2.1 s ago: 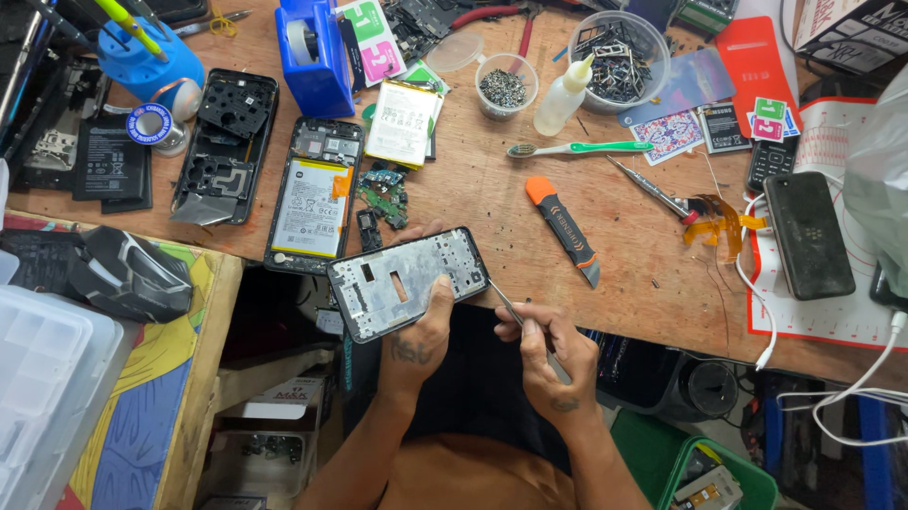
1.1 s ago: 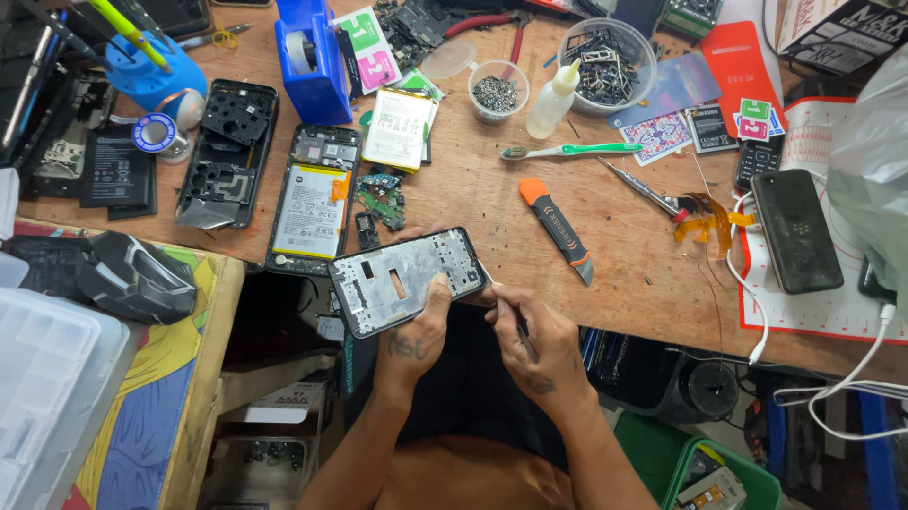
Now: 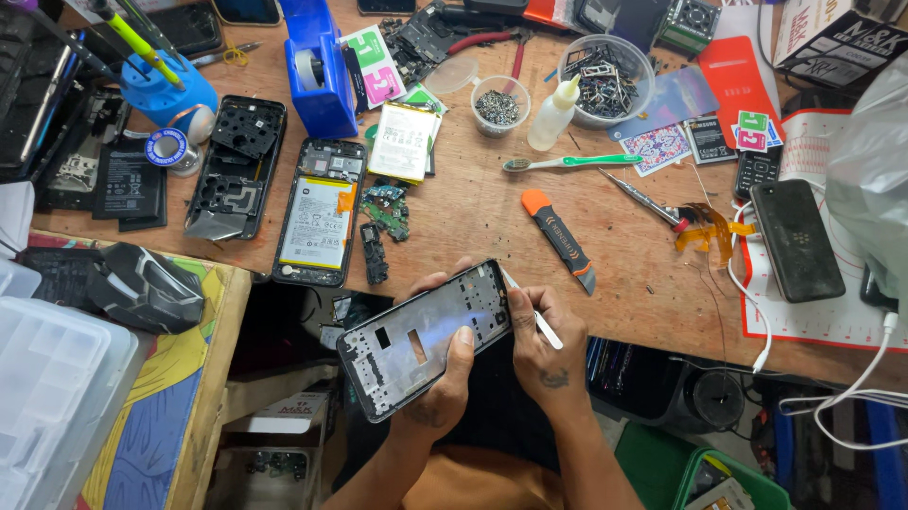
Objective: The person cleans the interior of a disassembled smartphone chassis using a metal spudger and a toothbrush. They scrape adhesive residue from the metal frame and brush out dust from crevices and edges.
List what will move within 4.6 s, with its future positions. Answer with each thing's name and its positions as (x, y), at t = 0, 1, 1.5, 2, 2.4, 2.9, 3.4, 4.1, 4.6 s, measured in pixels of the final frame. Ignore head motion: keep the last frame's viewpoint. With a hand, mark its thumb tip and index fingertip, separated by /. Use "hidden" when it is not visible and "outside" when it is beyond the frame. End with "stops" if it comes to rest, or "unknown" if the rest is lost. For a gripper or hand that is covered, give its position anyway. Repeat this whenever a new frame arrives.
black and silver smartphone chassis: (426, 339) (421, 294) (419, 299) (421, 302) (418, 301) (415, 271) (423, 261) (453, 223) (457, 231)
thin metal spudger: (532, 309) (542, 308) (527, 311) (518, 301) (516, 301) (529, 313) (537, 311) (528, 325) (531, 329)
left hand: (466, 337)/(446, 278) (452, 298)/(432, 258) (451, 297)/(429, 257) (453, 302)/(437, 260) (451, 300)/(434, 260) (436, 285)/(438, 273) (445, 273)/(446, 268) (457, 228)/(458, 229) (461, 234)/(457, 221)
right hand: (516, 292)/(513, 306) (527, 309)/(534, 297) (514, 302)/(526, 313) (504, 282)/(518, 300) (504, 287)/(515, 298) (519, 294)/(527, 307) (523, 297)/(532, 310) (515, 307)/(532, 325) (520, 310)/(534, 330)

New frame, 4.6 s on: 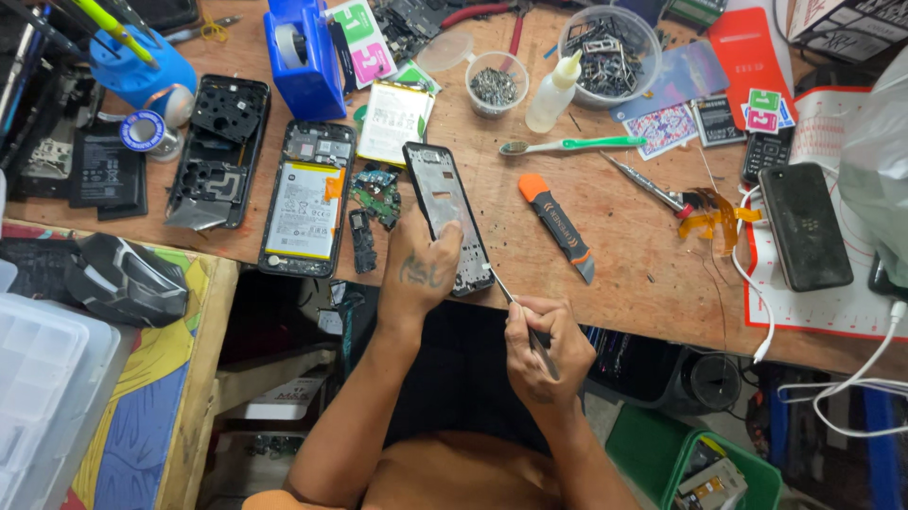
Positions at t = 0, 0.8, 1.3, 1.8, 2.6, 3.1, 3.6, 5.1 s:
black and silver smartphone chassis: (448, 220) (448, 219) (445, 219) (443, 222) (445, 226) (445, 225) (445, 226) (448, 255)
thin metal spudger: (525, 323) (525, 326) (528, 328) (526, 317) (525, 311) (532, 319) (543, 316) (573, 327)
left hand: (453, 223)/(449, 209) (448, 222)/(450, 211) (451, 227)/(450, 220) (446, 227)/(448, 218) (447, 231)/(448, 219) (446, 225)/(441, 202) (445, 227)/(446, 211) (445, 251)/(449, 239)
right hand: (514, 303)/(528, 324) (515, 305)/(528, 326) (516, 302)/(528, 322) (517, 298)/(524, 317) (516, 293)/(526, 310) (520, 299)/(532, 316) (533, 299)/(542, 312) (573, 323)/(555, 286)

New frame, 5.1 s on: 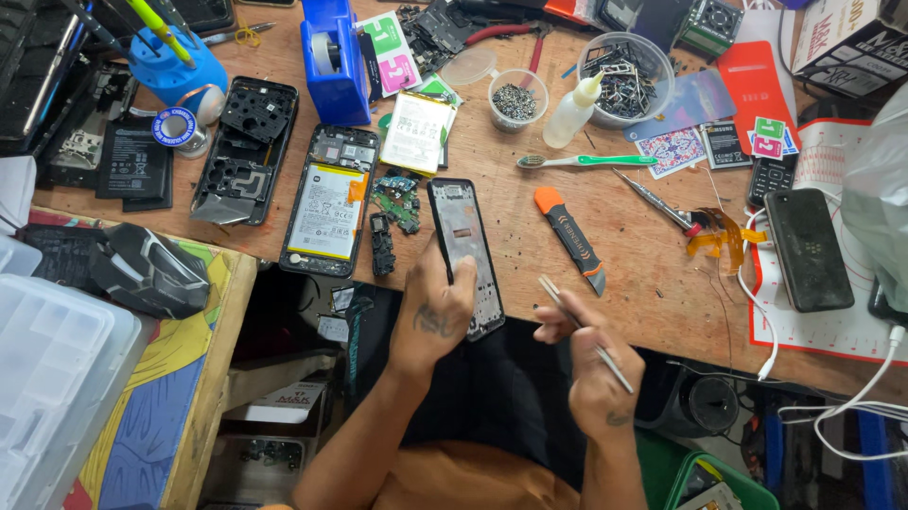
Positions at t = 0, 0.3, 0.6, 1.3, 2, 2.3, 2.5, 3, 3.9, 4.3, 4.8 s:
thin metal spudger: (586, 334) (548, 353) (536, 353) (544, 352) (529, 345) (532, 360) (524, 335) (542, 350) (528, 326) (533, 333) (518, 310)
right hand: (587, 330)/(568, 294) (519, 347)/(522, 316) (512, 335)/(512, 314) (530, 326)/(528, 319) (507, 321)/(511, 307) (512, 335)/(514, 323) (507, 312)/(511, 302) (526, 322)/(526, 314) (516, 294)/(512, 290) (519, 304)/(515, 299) (498, 283)/(505, 284)

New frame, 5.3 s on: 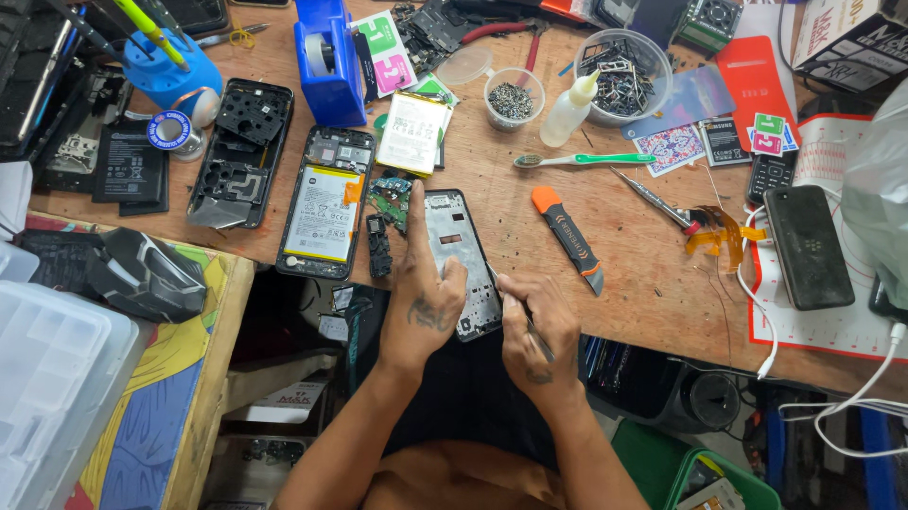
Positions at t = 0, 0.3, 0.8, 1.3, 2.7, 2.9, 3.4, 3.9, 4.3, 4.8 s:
thin metal spudger: (522, 315) (509, 289) (522, 321) (516, 295) (513, 292) (523, 317) (522, 308) (514, 296) (514, 273) (512, 272)
left hand: (450, 263)/(408, 182) (449, 266)/(419, 192) (458, 264)/(457, 224) (460, 262)/(463, 226) (458, 271)/(452, 216) (457, 272)/(445, 212) stops
right hand: (513, 295)/(505, 281) (497, 275)/(494, 258) (513, 303)/(506, 285) (505, 278)/(502, 262) (501, 280)/(497, 259) (511, 298)/(507, 280) (507, 288)/(505, 272) (504, 283)/(504, 265) (500, 260)/(496, 246) (496, 258)/(494, 238)

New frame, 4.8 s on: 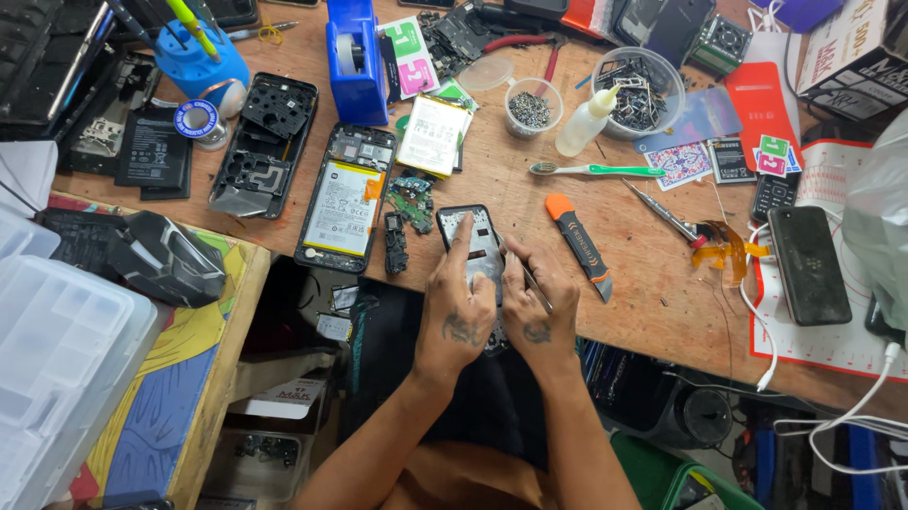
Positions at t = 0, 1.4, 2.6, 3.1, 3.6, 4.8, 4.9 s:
black and silver smartphone chassis: (474, 280) (519, 307) (519, 316) (481, 296) (494, 300) (505, 301) (506, 300)
thin metal spudger: (528, 275) (579, 304) (567, 304) (595, 315) (559, 320) (545, 357) (546, 357)
left hand: (478, 276)/(464, 216) (508, 311)/(501, 243) (553, 350)/(510, 272) (510, 319)/(477, 260) (515, 317)/(505, 287) (527, 324)/(518, 293) (528, 327)/(520, 294)
right hand: (513, 260)/(511, 241) (547, 280)/(538, 269) (532, 291)/(519, 293) (574, 295)/(566, 286) (535, 304)/(543, 287) (523, 330)/(531, 321) (522, 329)/(532, 322)

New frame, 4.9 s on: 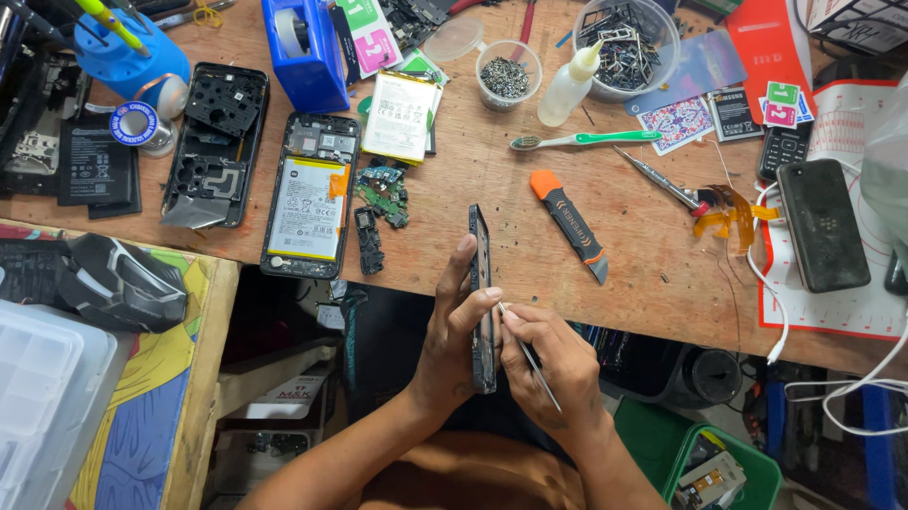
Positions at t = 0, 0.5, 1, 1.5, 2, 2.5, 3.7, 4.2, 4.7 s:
thin metal spudger: (529, 356) (529, 356) (528, 354) (519, 346) (517, 338) (514, 316) (519, 320) (512, 312) (515, 296)
right hand: (503, 327)/(512, 320) (503, 326)/(510, 315) (503, 327)/(510, 316) (499, 322)/(506, 310) (496, 312)/(502, 304) (500, 305)/(500, 285) (506, 307)/(506, 287) (499, 300)/(502, 281) (496, 280)/(502, 268)

